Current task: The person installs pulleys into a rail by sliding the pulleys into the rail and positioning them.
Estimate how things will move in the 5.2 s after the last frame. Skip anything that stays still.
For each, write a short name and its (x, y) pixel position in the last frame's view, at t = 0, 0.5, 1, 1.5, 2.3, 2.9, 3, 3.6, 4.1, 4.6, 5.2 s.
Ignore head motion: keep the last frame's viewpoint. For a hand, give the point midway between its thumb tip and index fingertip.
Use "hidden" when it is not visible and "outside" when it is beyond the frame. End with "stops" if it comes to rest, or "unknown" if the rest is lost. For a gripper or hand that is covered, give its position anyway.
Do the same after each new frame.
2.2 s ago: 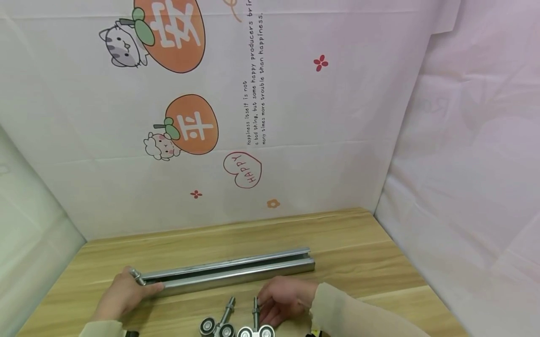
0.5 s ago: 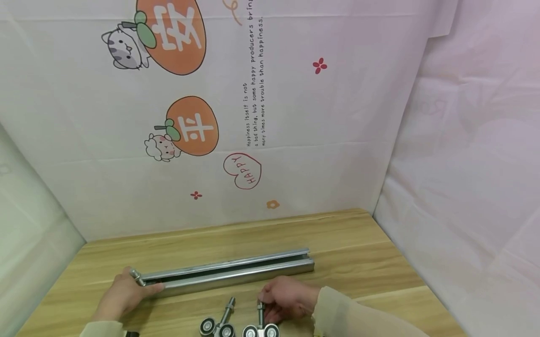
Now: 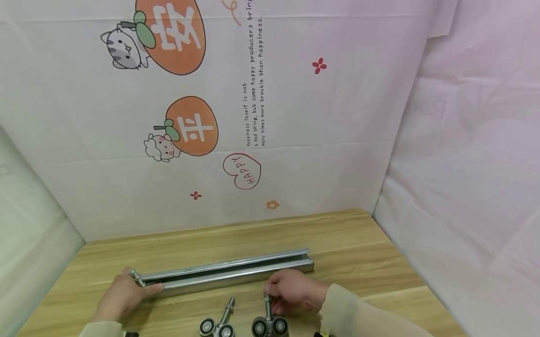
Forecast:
four-wheel metal pulley with bolt: (269, 319) (269, 314) (265, 318) (273, 311) (299, 290) (320, 279) (322, 278) (330, 268) (329, 262) (325, 256) (320, 256)
right hand: (269, 294) (269, 292) (267, 309) (274, 298) (298, 277) (320, 265) (323, 263) (332, 255) (333, 249) (330, 244) (324, 244)

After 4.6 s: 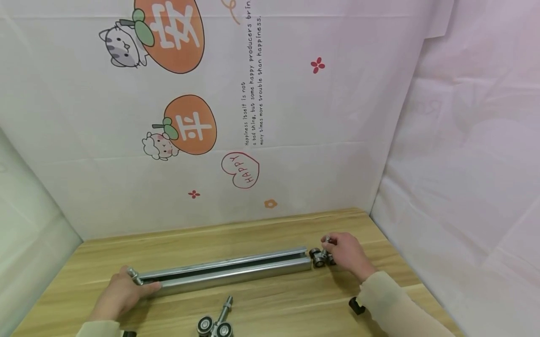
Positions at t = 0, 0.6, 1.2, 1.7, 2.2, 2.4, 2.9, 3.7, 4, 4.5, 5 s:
four-wheel metal pulley with bolt: (322, 255) (318, 255) (310, 255) (307, 256) (303, 255) (298, 254) (281, 256) (258, 259) (250, 261) (232, 263) (224, 264)
right hand: (328, 243) (322, 243) (312, 244) (310, 243) (305, 244) (300, 245) (284, 248) (259, 251) (251, 253) (233, 256) (225, 258)

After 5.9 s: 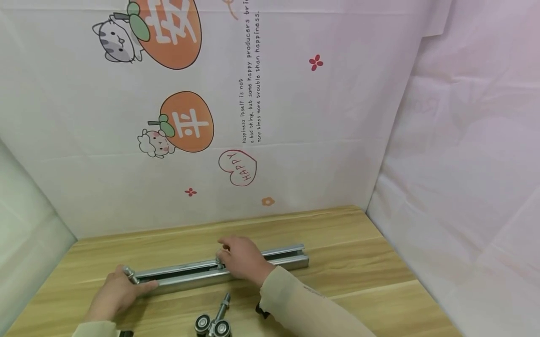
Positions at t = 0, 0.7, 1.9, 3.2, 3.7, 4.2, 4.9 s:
four-wheel metal pulley with bolt: (216, 319) (216, 319) (216, 319) (212, 325) (218, 326) (233, 314) (238, 314)
right hand: (222, 248) (239, 279) (232, 291) (221, 301) (225, 298) (235, 288) (238, 297)

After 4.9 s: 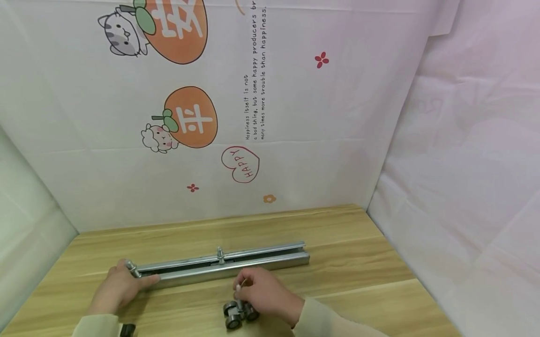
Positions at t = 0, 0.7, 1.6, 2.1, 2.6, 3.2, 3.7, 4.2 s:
four-wheel metal pulley with bolt: (240, 310) (242, 311) (293, 287) (314, 276) (332, 262) (326, 251) (317, 250) (313, 251)
right hand: (240, 293) (245, 301) (296, 275) (318, 265) (336, 248) (330, 236) (321, 237) (315, 239)

